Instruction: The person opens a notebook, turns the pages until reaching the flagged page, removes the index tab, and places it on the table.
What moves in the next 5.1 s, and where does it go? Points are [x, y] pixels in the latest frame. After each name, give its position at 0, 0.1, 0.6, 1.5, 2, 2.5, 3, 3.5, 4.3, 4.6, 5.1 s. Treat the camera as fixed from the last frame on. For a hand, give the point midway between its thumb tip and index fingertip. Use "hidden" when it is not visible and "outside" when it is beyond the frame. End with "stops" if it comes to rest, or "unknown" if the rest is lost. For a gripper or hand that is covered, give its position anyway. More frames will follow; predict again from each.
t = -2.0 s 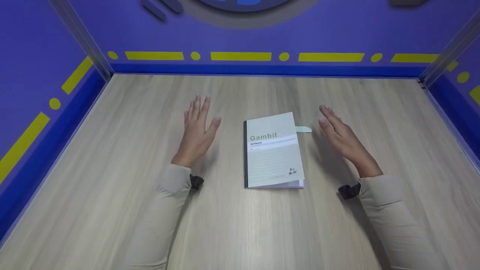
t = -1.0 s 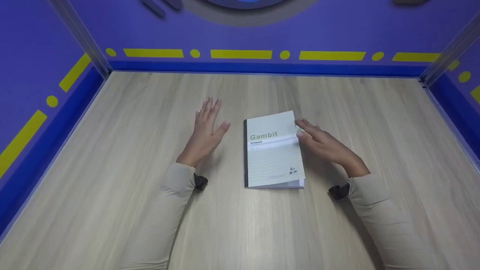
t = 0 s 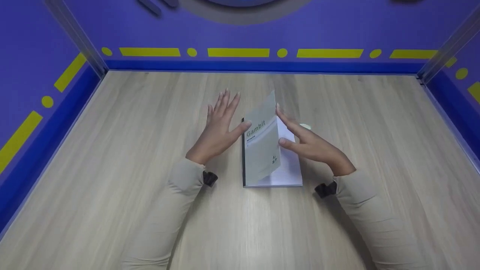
Gambit notebook with lined pages: [270, 149] [269, 149] [267, 150] [261, 149] [253, 150] [247, 149] [247, 150] [253, 147] stops
left hand: [247, 111] [252, 110] [266, 116] [246, 121] [230, 124] [218, 137] [217, 150] [222, 148] unknown
right hand: [280, 127] [276, 128] [267, 133] [273, 147] [282, 159] [285, 158] [288, 158] [294, 156] [296, 162] unknown

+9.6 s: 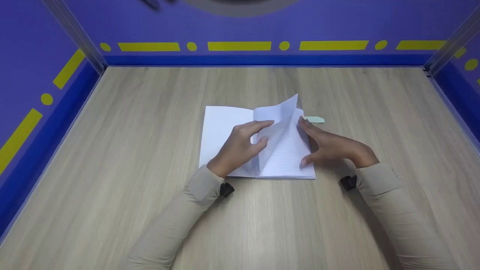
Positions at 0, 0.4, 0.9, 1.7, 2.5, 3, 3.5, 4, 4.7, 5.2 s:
left hand: [272, 133] [264, 128] [252, 127] [233, 127] [224, 154] stops

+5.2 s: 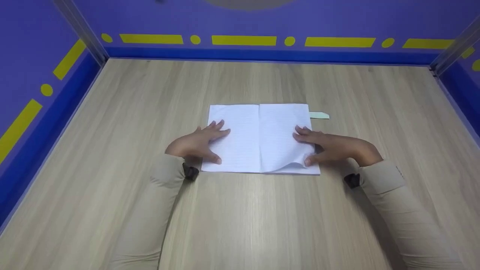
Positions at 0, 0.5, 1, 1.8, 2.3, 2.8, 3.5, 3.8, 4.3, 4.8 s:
left hand: [227, 148] [231, 148] [254, 140] [290, 156] [302, 162] [300, 162] [296, 148] [290, 133] [274, 120] [263, 120]
right hand: [302, 151] [301, 151] [301, 150] [301, 149] [300, 149] [298, 150] [310, 135] [312, 133] [307, 144] [306, 148]

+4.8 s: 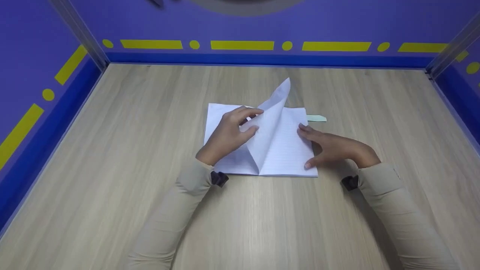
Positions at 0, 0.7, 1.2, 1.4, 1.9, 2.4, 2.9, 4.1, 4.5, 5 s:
left hand: [262, 123] [252, 125] [239, 142] [233, 149] unknown

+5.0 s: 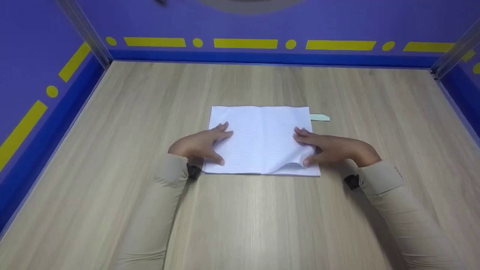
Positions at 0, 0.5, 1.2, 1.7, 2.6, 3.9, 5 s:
left hand: [230, 149] [244, 142] [288, 151] [300, 160] [299, 160] [274, 122] [250, 134]

